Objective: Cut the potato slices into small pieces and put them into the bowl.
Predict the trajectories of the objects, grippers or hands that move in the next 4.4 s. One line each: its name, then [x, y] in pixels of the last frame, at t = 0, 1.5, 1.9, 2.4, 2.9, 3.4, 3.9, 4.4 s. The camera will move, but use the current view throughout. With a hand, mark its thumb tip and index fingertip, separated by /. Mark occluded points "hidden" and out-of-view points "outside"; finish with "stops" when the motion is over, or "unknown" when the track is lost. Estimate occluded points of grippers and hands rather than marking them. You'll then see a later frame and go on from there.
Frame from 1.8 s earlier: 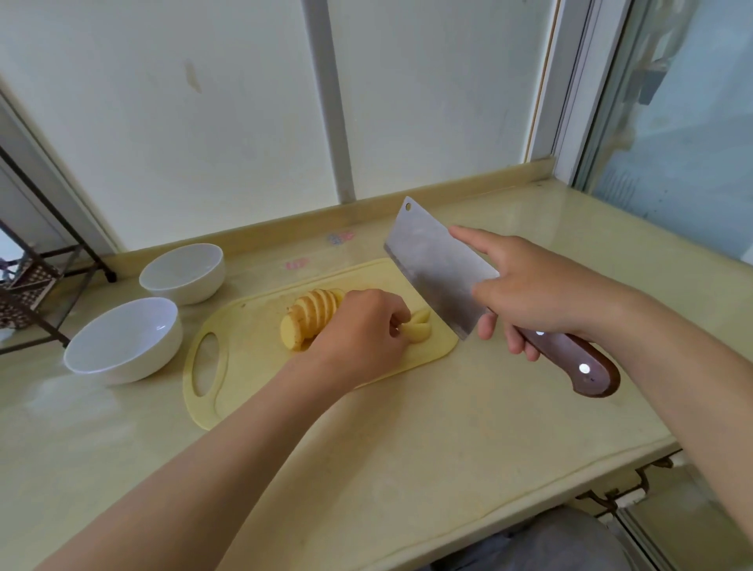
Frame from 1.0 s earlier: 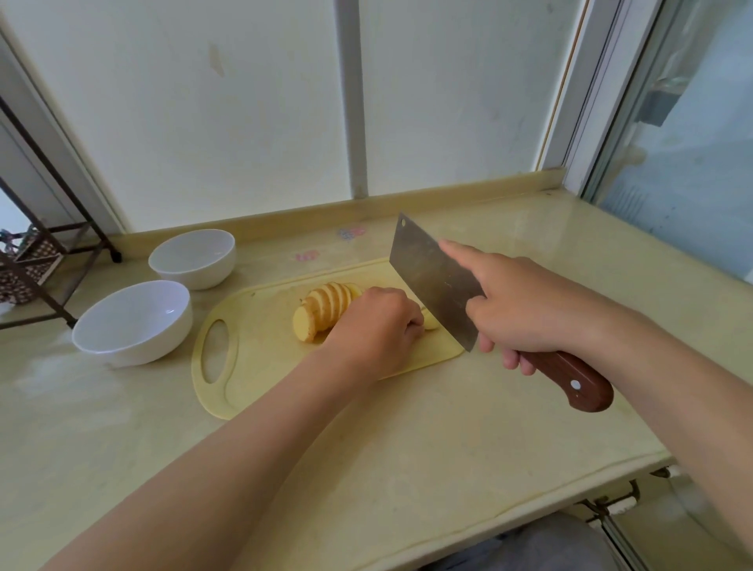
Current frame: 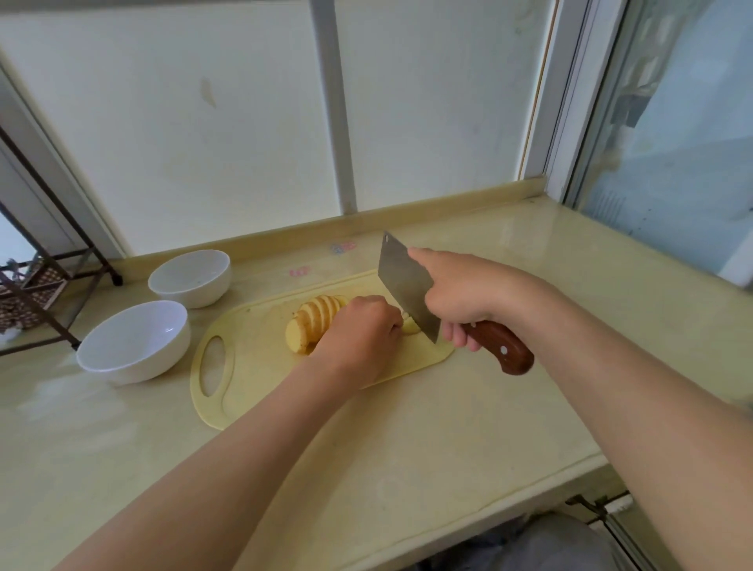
cleaver with wooden handle: [419, 294] [444, 302] [277, 249] [242, 256] [325, 239] [363, 256] [347, 286] [286, 334]
bunch of potato pieces: [409, 325] [396, 276] [259, 225] [201, 280] stops
potato slice: [294, 337] [294, 337] [294, 337] [294, 337] [294, 337] [292, 330] [266, 361] [275, 368]
left hand: [391, 323]/[390, 338] [370, 281]/[371, 293] [238, 218]/[232, 233] [151, 258]/[167, 260] [264, 278]/[270, 272] [310, 347]/[302, 328] [282, 372]/[270, 338] [266, 380]/[261, 372]
right hand: [445, 293]/[406, 242] [458, 311]/[438, 255] [286, 254]/[277, 205] [259, 253]/[242, 216] [341, 242]/[327, 195] [387, 263]/[364, 212] [373, 292]/[342, 231] [310, 334]/[259, 270]

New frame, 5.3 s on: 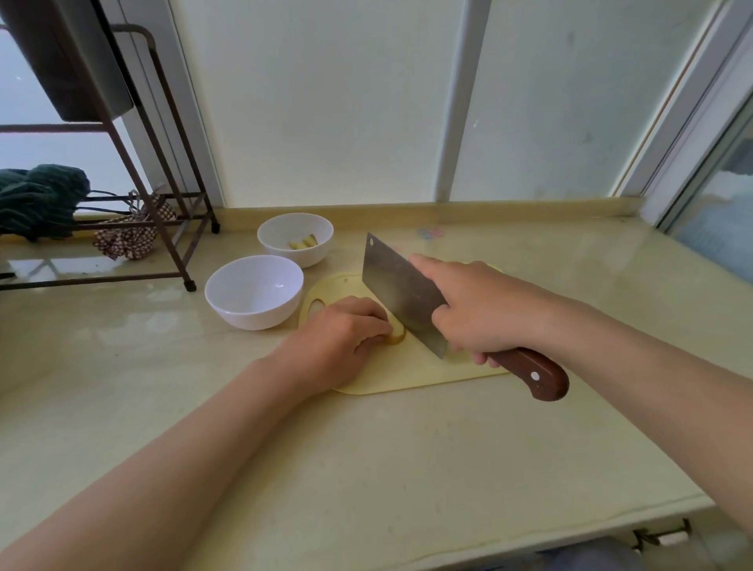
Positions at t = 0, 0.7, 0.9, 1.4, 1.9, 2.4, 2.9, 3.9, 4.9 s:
cleaver with wooden handle: [420, 305] [422, 313] [422, 311] [425, 313] [421, 314] [396, 291] [404, 302] [391, 296] [384, 290]
left hand: [378, 338]/[392, 333] [381, 337]/[393, 331] [390, 336]/[400, 334] [391, 335]/[398, 335] [393, 331]/[399, 332] [385, 333]/[390, 333] [379, 331]/[383, 333] [369, 335]/[376, 338] [369, 335]/[376, 338]
right hand: [448, 307]/[398, 243] [452, 315]/[397, 255] [452, 313]/[400, 254] [454, 314]/[398, 259] [444, 314]/[397, 254] [422, 298]/[379, 243] [434, 315]/[382, 253] [419, 309]/[374, 247] [413, 298]/[379, 235]

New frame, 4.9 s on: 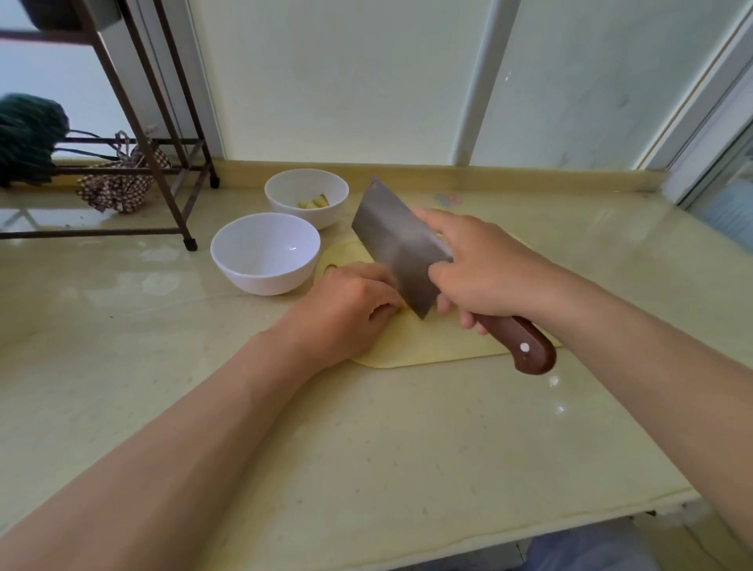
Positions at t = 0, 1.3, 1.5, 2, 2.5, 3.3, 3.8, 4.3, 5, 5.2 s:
cleaver with wooden handle: [412, 257] [493, 286] [476, 292] [448, 292] [450, 290] [456, 300] [418, 290] [436, 271] [396, 273] [404, 258]
left hand: [392, 305]/[399, 309] [410, 307]/[400, 302] [403, 308]/[403, 288] [403, 308]/[392, 316] [411, 299]/[382, 319] [400, 302]/[398, 316] [400, 305]/[399, 317] [386, 311]/[386, 321] [382, 308]/[381, 319] [383, 306]/[381, 316]
right hand: [445, 266]/[407, 195] [531, 292]/[479, 211] [502, 291]/[449, 216] [473, 296]/[428, 222] [478, 297]/[429, 226] [492, 307]/[428, 235] [447, 302]/[404, 225] [467, 282]/[416, 205] [427, 287]/[387, 214] [439, 270]/[394, 199]

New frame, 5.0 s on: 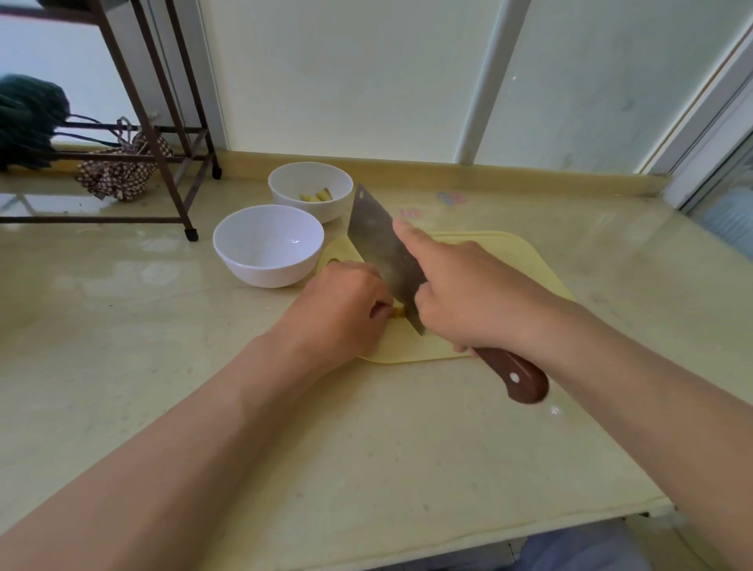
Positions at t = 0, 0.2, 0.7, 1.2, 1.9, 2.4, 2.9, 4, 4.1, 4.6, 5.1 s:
cleaver with wooden handle: [400, 268] [409, 253] [467, 300] [458, 284] [482, 324] [489, 344] [472, 334] [462, 310] [462, 310] [469, 283] [395, 166]
left hand: [385, 303]/[383, 315] [386, 302]/[383, 312] [391, 300]/[386, 287] [399, 269]/[388, 295] [389, 293]/[385, 297] [391, 307]/[380, 307] [397, 305]/[388, 300] [429, 272]/[424, 282] [421, 277]/[423, 285] [421, 256]/[436, 272] [347, 146]/[355, 165]
right hand: [432, 283]/[392, 209] [444, 266]/[400, 194] [499, 313]/[464, 223] [485, 303]/[466, 208] [515, 342]/[497, 250] [520, 359]/[501, 267] [501, 360]/[483, 269] [473, 342]/[469, 256] [469, 339]/[469, 256] [472, 324]/[460, 244] [403, 202]/[370, 166]

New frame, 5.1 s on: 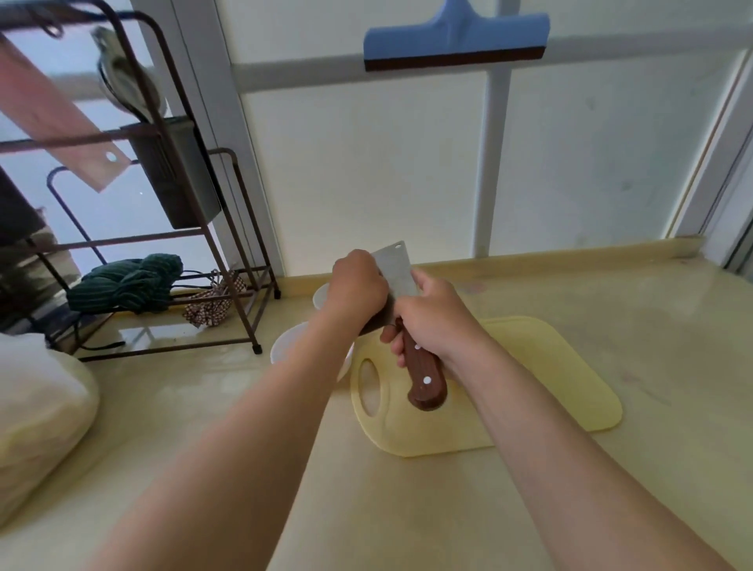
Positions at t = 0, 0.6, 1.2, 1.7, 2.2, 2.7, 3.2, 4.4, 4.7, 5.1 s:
cleaver with wooden handle: [398, 287] [404, 284] [582, 328] [569, 366] [514, 357] [463, 349] [481, 346] [486, 351] stops
row of potato slices: [482, 357] [482, 357] [497, 356] [517, 357] [487, 356] [444, 361] [446, 351] hidden hidden hidden
potato slice: [515, 368] [515, 368] [515, 368] [515, 368] [484, 362] [443, 356] [439, 343] stops
left hand: [366, 271]/[372, 285] [327, 265]/[342, 266] [504, 378]/[484, 324] [525, 384]/[502, 329] [484, 360]/[478, 326] [461, 363]/[436, 327] [441, 362]/[437, 327] [419, 339]/[408, 320] [430, 348]/[415, 335] [422, 350]/[408, 334]
right hand: [407, 314]/[379, 289] [423, 285]/[408, 251] [611, 339]/[581, 278] [600, 376]/[559, 317] [541, 365]/[507, 308] [485, 355]/[453, 299] [511, 358]/[480, 303] [513, 359]/[484, 311] stops

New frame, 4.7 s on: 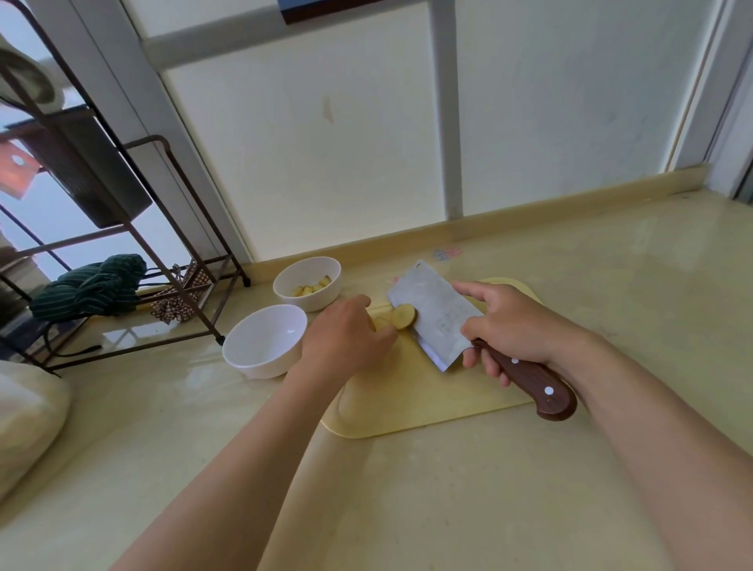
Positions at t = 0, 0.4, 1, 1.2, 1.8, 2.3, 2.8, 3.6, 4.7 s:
cleaver with wooden handle: [447, 323] [447, 326] [451, 323] [451, 323] [456, 314] [497, 284] [555, 305] [531, 309] [511, 298]
potato slice: [404, 317] [403, 317] [402, 318] [402, 317] [396, 301] [441, 312] [491, 329] [507, 333] [503, 338]
left hand: [388, 324]/[374, 312] [382, 326]/[369, 311] [396, 327]/[398, 305] [404, 324]/[407, 309] [405, 309]/[398, 283] [432, 309]/[433, 302] [480, 318]/[481, 324] [500, 342]/[509, 337] [487, 340]/[490, 346]
right hand: [472, 329]/[445, 279] [471, 330]/[442, 281] [476, 329]/[450, 279] [477, 328]/[454, 278] [483, 321]/[458, 272] [524, 295]/[497, 247] [593, 314]/[552, 251] [562, 313]/[514, 253] [542, 305]/[498, 246]

